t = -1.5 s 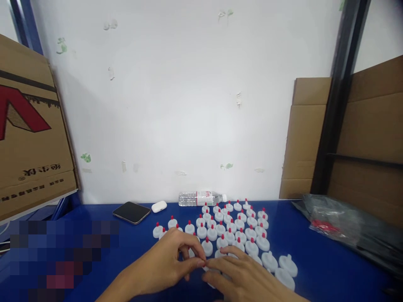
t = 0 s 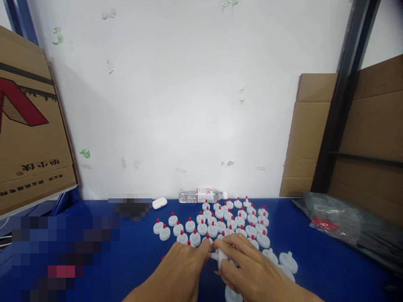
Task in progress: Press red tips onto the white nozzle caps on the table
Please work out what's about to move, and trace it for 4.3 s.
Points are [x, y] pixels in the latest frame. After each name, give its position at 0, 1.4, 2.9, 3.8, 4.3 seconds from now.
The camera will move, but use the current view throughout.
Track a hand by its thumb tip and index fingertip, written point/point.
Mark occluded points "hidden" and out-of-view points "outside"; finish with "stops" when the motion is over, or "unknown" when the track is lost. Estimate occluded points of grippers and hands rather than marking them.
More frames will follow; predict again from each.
white nozzle cap: [221, 256] [218, 248] [213, 256] [202, 272] [202, 272]
white nozzle cap: [233, 294] [233, 294] [233, 294] [222, 286] outside
left hand: [193, 274]/[206, 267] [213, 237]/[205, 264] [204, 248]/[198, 265] [169, 251]/[170, 252] [165, 264]/[167, 260]
right hand: [226, 262]/[227, 276] [229, 255]/[224, 265] [231, 249]/[229, 258] [230, 268]/[214, 270] [211, 299]/[212, 301]

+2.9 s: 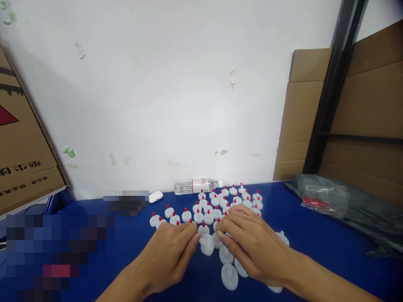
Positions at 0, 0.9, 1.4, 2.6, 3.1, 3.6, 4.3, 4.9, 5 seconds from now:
white nozzle cap: [207, 244] [196, 260] stops
white nozzle cap: [229, 276] [216, 271] [209, 298] [217, 257] [218, 256] [217, 260] [216, 271] [214, 260] [212, 249]
small red tip: hidden hidden [163, 250] [206, 243] hidden hidden hidden hidden hidden
left hand: [198, 237]/[193, 254] [164, 243]/[165, 244] [161, 255]/[164, 251] [208, 244]/[206, 242] [210, 243]/[206, 243] [213, 244]/[203, 254] [209, 248]/[200, 275] [208, 247]/[202, 267] [204, 243]/[201, 262]
right hand: [223, 236]/[221, 245] [223, 254]/[207, 257] [207, 282]/[208, 284] [215, 259]/[213, 258] [217, 257]/[216, 258] [211, 262]/[214, 257] [204, 301]/[214, 264] [205, 268]/[211, 254] [214, 250]/[208, 247]

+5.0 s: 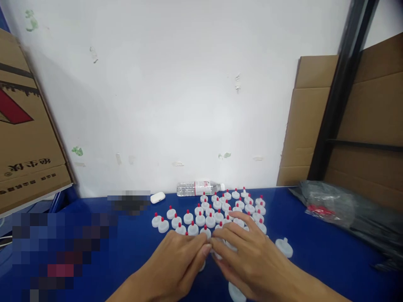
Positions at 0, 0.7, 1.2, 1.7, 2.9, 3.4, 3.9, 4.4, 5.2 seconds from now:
white nozzle cap: [215, 252] [215, 255] [210, 274] stops
white nozzle cap: [237, 292] [237, 292] [237, 284] [236, 288] [223, 246] [221, 243] [222, 249] [218, 256] [230, 240]
small red tip: hidden [217, 253] [210, 264] stops
small red tip: hidden hidden hidden hidden hidden [213, 247] [210, 247] [214, 244] [219, 238]
left hand: [207, 245]/[203, 264] [180, 224]/[168, 237] [161, 251]/[168, 245] [161, 241]/[165, 246] [215, 251]/[218, 250] [214, 249]/[216, 249] [211, 250]/[204, 272] [211, 252]/[207, 273] [202, 254]/[195, 265]
right hand: [217, 252]/[211, 249] [216, 256]/[217, 257] [220, 295]/[243, 283] [214, 295]/[240, 278] [217, 253]/[216, 241] [210, 251]/[212, 234] [218, 263]/[207, 224] [212, 267]/[204, 228] [228, 235]/[223, 236]

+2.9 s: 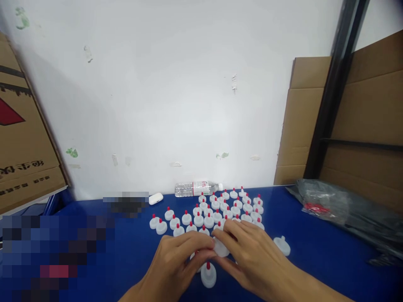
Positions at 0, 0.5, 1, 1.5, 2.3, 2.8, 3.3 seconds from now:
white nozzle cap: [221, 247] [219, 244] [220, 250] [216, 258] [228, 241] [213, 268] [214, 268]
small red tip: hidden [210, 248] [208, 249] [212, 245] [217, 239] [214, 258] [214, 260]
left hand: [213, 253]/[216, 251] [212, 251]/[214, 250] [209, 251]/[202, 274] [209, 253]/[206, 275] [200, 256]/[193, 267] [184, 223]/[173, 243] [160, 262]/[166, 254]
right hand: [215, 254]/[214, 242] [209, 253]/[210, 235] [216, 264]/[205, 225] [210, 269]/[201, 229] [226, 236]/[221, 237] [213, 265]/[209, 256] [230, 271]/[239, 257]

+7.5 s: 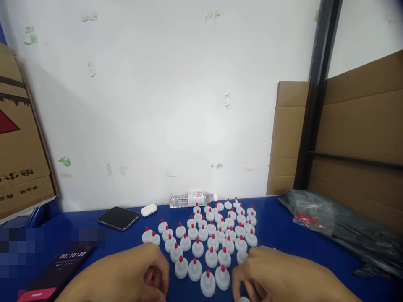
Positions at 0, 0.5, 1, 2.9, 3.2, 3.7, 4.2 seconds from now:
white nozzle cap: [208, 284] [208, 284] [208, 284] hidden hidden [170, 270] [169, 265]
white nozzle cap: [243, 299] [222, 257] [216, 260] [228, 254] [233, 267] [219, 291] [218, 274]
small red tip: hidden [204, 256] [204, 257] [221, 251] [221, 263] [220, 282] [218, 264]
left hand: outside [205, 256]/[209, 258] [206, 259]/[210, 257] unknown
right hand: outside [225, 270]/[215, 256] [217, 276]/[210, 253] [223, 251]/[221, 251] [226, 271]/[225, 272] [220, 293]/[220, 289] [222, 271]/[212, 265]

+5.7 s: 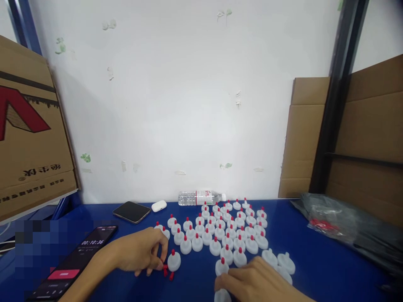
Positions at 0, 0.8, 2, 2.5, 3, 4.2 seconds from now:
white nozzle cap: [222, 296] [228, 274] [225, 274] [223, 280] [211, 282] [219, 284]
small red tip: [164, 268] hidden [224, 294] hidden hidden hidden
left hand: [161, 267]/[160, 266] [219, 273]/[224, 273] outside/[231, 257] outside/[243, 289] [232, 295]/[231, 283] outside/[233, 292]
right hand: outside/[221, 292] [229, 284]/[224, 270] [229, 287]/[220, 282] unknown

